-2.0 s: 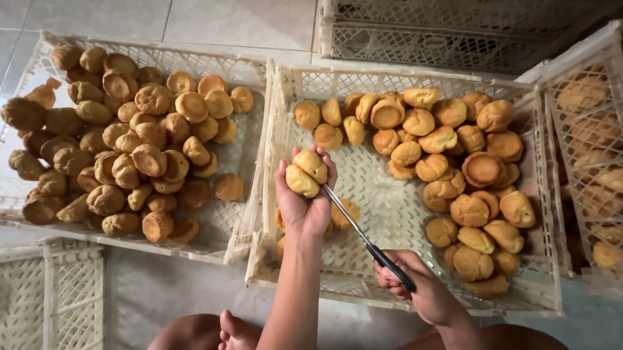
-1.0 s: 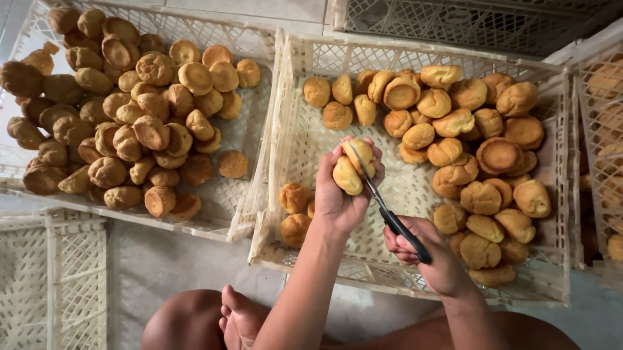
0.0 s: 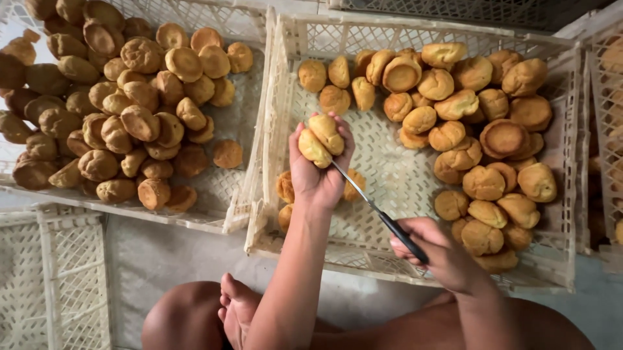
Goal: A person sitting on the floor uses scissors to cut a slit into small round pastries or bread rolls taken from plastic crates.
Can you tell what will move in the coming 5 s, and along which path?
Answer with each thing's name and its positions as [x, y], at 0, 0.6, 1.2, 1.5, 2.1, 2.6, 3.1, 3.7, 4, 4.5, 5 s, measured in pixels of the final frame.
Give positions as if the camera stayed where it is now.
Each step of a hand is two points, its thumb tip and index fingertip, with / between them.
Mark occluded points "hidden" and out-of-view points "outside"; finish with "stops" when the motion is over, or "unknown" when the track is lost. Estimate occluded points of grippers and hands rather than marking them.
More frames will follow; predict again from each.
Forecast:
black-handled scissors: [381, 214] [364, 198] [417, 170] [403, 171] [468, 162] [459, 178] [371, 220] [367, 205] [366, 195] [367, 219] [362, 211]
round golden pastry: [313, 149] [325, 154] [183, 150] [81, 147] stops
round golden pastry: [327, 133] [342, 138] [230, 70] [141, 17] stops
round golden pastry: [285, 186] [285, 186] [318, 175] [334, 169] [359, 161] [364, 167] [300, 149] [322, 152] [334, 156] [298, 146] [310, 146]
round golden pastry: hidden hidden hidden [311, 193] [417, 159] [385, 158] [313, 136] [335, 140] [345, 141] [311, 133] [324, 133]
left hand: [300, 124]/[312, 114] [312, 130]/[327, 117] [326, 188]/[294, 151] [318, 211]/[304, 195] [378, 169]/[370, 149] [368, 157]/[373, 131] [286, 132]/[296, 119] [309, 134]/[321, 120] [319, 137]/[332, 120] [274, 126]/[294, 112] [292, 126]/[308, 113]
right hand: [396, 240]/[393, 250] [368, 226]/[373, 239] [418, 198]/[414, 211] [399, 199]/[401, 212] [413, 172]/[437, 176] [403, 180]/[416, 189] [386, 238]/[380, 249] [379, 228]/[380, 240] [380, 215]/[381, 235] [380, 245]/[385, 255] [374, 231]/[379, 247]

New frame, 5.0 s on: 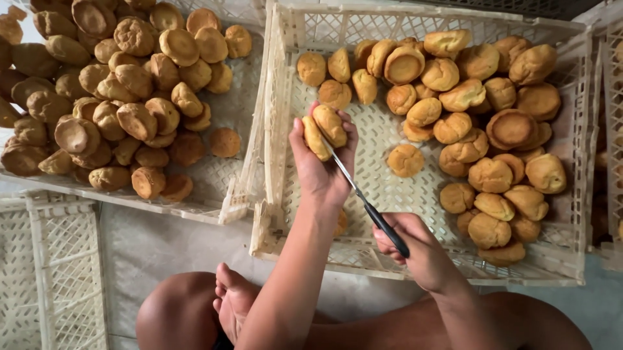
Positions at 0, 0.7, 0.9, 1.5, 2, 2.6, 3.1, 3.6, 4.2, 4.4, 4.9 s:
black-handled scissors: [368, 206] [361, 193] [351, 210] [386, 159] [392, 150] [462, 166] [451, 216] [377, 227] [388, 208] [392, 203] [387, 228]
round golden pastry: [315, 138] [334, 144] [246, 116] [123, 122] stops
round golden pastry: [330, 125] [359, 143] [268, 95] [238, 85] stops
round golden pastry: [340, 222] [340, 222] [340, 222] [330, 182] [321, 148] [395, 174] [326, 136] [315, 140] [350, 155] [359, 160] [323, 146]
round golden pastry: [405, 159] [405, 159] [405, 159] [398, 154] [386, 137] [409, 156] [348, 123] [333, 128] [369, 143] [379, 146] [341, 132]
left hand: [298, 117]/[314, 103] [336, 139]/[348, 118] [224, 110]/[251, 83] [355, 207]/[349, 203] [303, 121]/[317, 126] [391, 143]/[400, 125] [312, 117]/[329, 108] [298, 118]/[312, 105] [332, 129]/[354, 118] [343, 135]/[361, 124] [305, 120]/[322, 112]
right hand: [380, 227]/[384, 243] [361, 222]/[366, 237] [363, 231]/[366, 244] [389, 185]/[394, 167] [378, 166]/[395, 159] [415, 172]/[423, 182] [436, 257]/[431, 254] [387, 254]/[385, 261] [393, 241]/[390, 245] [397, 236]/[395, 245] [399, 257]/[395, 263]

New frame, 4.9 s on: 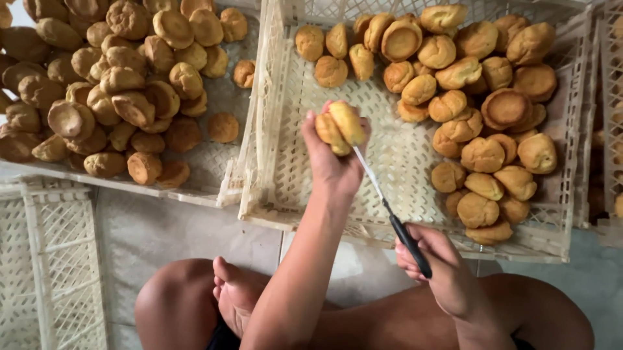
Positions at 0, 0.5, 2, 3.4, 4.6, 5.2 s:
black-handled scissors: [392, 217] [387, 210] [381, 198] [368, 192] [427, 142] [458, 136]
round golden pastry: [331, 133] [337, 134] [330, 127] [299, 107] [204, 145] [204, 145]
round golden pastry: [348, 122] [355, 124] [354, 124] [336, 98] [125, 33] [125, 33]
oval golden pastry: [337, 40] [337, 40] [337, 40] [337, 40] [373, 146] [392, 167]
oval golden pastry: [361, 61] [361, 61] [361, 61] [361, 61] [391, 173] [415, 175]
left hand: [312, 110]/[329, 102] [319, 110]/[334, 102] [312, 103]/[331, 103] [275, 100]/[307, 82] [404, 190]/[390, 157] [405, 154]/[409, 137]
right hand: [404, 245]/[400, 251] [397, 235]/[401, 248] [389, 234]/[387, 237] [388, 223]/[373, 227] [384, 168]/[399, 168] [425, 161]/[427, 156]

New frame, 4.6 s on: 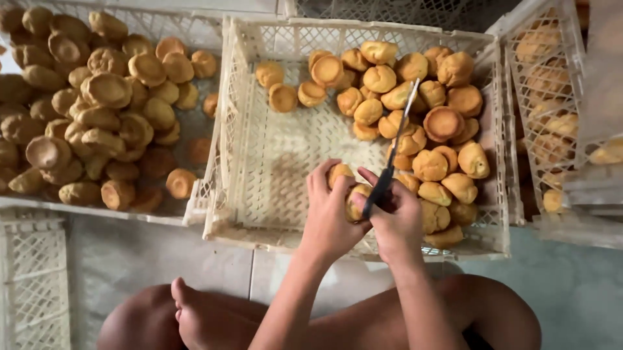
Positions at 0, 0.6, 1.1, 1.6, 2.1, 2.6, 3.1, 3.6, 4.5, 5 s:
black-handled scissors: [388, 171] [412, 165] [398, 230] [350, 237] [355, 220] [354, 221] [345, 239] [339, 223] [333, 236] [392, 202]
oval golden pastry: [341, 177] [359, 195] [320, 178] [279, 167] [317, 181] [316, 183] [270, 172] [291, 174] [225, 149] hidden
oval golden pastry: [359, 201] [379, 202] [339, 169] [293, 151] [330, 163] [330, 164] [280, 152] [306, 156] [251, 140] [210, 78]
left hand: [373, 216]/[355, 186] [368, 183]/[371, 167] [316, 160]/[321, 147] [265, 150]/[273, 136] [309, 166]/[315, 143] [306, 167]/[316, 144] [247, 152]/[259, 138] [273, 150]/[285, 139] [206, 149]/[233, 117] [306, 124]/[287, 89]
right hand: [352, 196]/[366, 196] [386, 188]/[388, 184] [414, 249]/[395, 249] [363, 266]/[363, 267] [364, 249]/[363, 254] [366, 249]/[361, 252] [372, 264]/[357, 253] [356, 244]/[350, 256] [354, 256]/[349, 267] [402, 227]/[397, 234]

